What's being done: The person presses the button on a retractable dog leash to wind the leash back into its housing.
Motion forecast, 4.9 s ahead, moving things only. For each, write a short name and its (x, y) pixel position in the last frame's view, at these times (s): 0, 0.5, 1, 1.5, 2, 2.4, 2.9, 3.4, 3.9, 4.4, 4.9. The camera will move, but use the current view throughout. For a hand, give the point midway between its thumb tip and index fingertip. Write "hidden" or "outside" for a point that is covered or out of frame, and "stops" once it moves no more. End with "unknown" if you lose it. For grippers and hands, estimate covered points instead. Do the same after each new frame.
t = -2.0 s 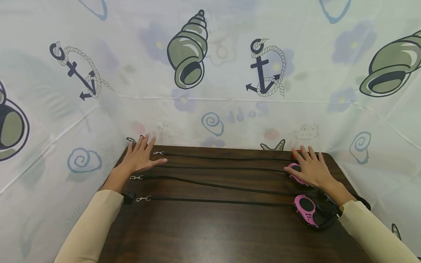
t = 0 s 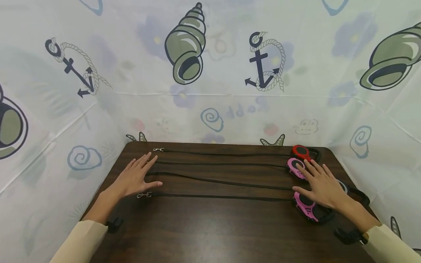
pink retractable dog leash: (309, 207) (309, 207) (309, 207) (309, 207) (309, 207) (307, 204) (307, 204) (307, 204) (307, 204) (308, 200) (310, 196)
left hand: (154, 170) (154, 178) (154, 189) (152, 193) (150, 195) (149, 195) (149, 195) (149, 196) (149, 195) (150, 194) (150, 191)
right hand: (289, 176) (295, 184) (301, 195) (305, 205) (303, 208) (301, 210) (302, 210) (302, 209) (302, 209) (303, 205) (303, 198)

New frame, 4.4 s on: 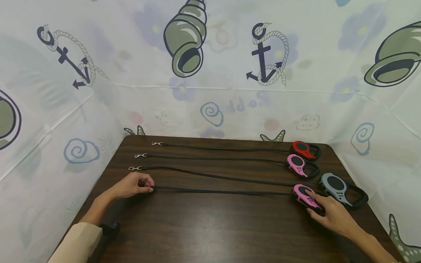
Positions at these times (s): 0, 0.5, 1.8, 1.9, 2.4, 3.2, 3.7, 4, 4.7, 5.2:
pink retractable dog leash: (307, 197) (309, 194) (302, 177) (301, 175) (300, 169) (301, 167) (301, 168) (300, 167) (296, 168) (294, 168)
left hand: (148, 189) (148, 186) (143, 171) (143, 170) (143, 166) (143, 164) (142, 164) (141, 163) (142, 163) (146, 163)
right hand: (301, 201) (302, 195) (298, 172) (298, 169) (302, 160) (301, 157) (300, 159) (300, 157) (294, 162) (292, 162)

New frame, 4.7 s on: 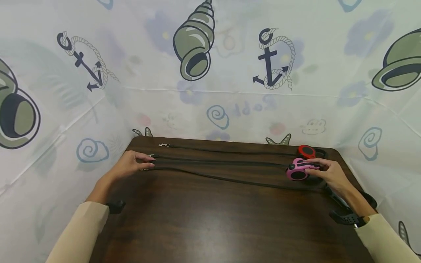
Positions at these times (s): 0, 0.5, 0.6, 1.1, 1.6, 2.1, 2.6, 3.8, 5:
pink retractable dog leash: (302, 172) (299, 171) (298, 171) (293, 173) (288, 175) (284, 175) (279, 176) (268, 180) (258, 178)
left hand: (149, 163) (153, 164) (154, 164) (159, 166) (165, 169) (170, 170) (175, 172) (192, 175) (209, 176)
right hand: (300, 166) (297, 166) (296, 167) (291, 168) (285, 170) (281, 170) (276, 171) (264, 175) (255, 174)

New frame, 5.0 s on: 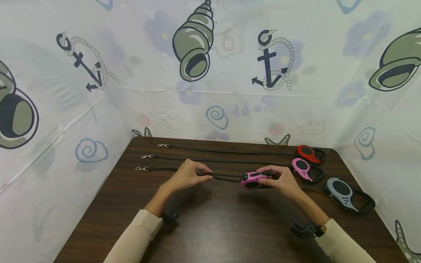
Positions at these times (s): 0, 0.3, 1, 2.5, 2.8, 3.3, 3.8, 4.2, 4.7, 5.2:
pink retractable dog leash: (257, 180) (254, 177) (249, 177) (251, 189) (251, 193) (253, 196) (257, 201) stops
left hand: (207, 177) (213, 176) (222, 177) (230, 190) (229, 192) (232, 194) (235, 197) (236, 196) (236, 196) (231, 193)
right hand: (253, 176) (251, 174) (245, 174) (247, 182) (248, 185) (250, 189) (254, 193) (256, 194) (258, 193) (263, 191)

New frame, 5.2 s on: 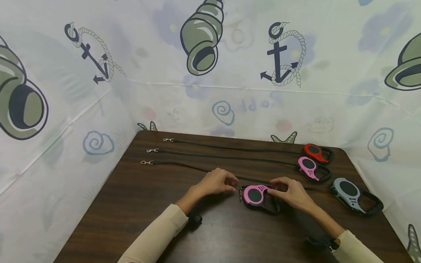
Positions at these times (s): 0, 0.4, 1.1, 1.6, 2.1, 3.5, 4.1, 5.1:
left hand: (231, 186) (224, 180) (201, 170) (185, 167) (170, 163) (149, 162) stops
right hand: (264, 187) (270, 186) (285, 183) (299, 185) (314, 187) (348, 196) (348, 202) (346, 202)

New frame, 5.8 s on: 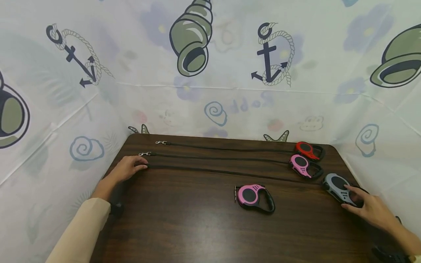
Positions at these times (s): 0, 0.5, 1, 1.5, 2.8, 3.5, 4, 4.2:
gray retractable dog leash: (341, 190) (340, 188) (341, 185) (343, 181) (345, 181) (345, 179) stops
left hand: (142, 166) (140, 163) (139, 164) (136, 165) (131, 164) stops
right hand: (337, 197) (337, 193) (337, 189) (340, 182) (348, 173) (347, 172) (343, 172) (341, 174)

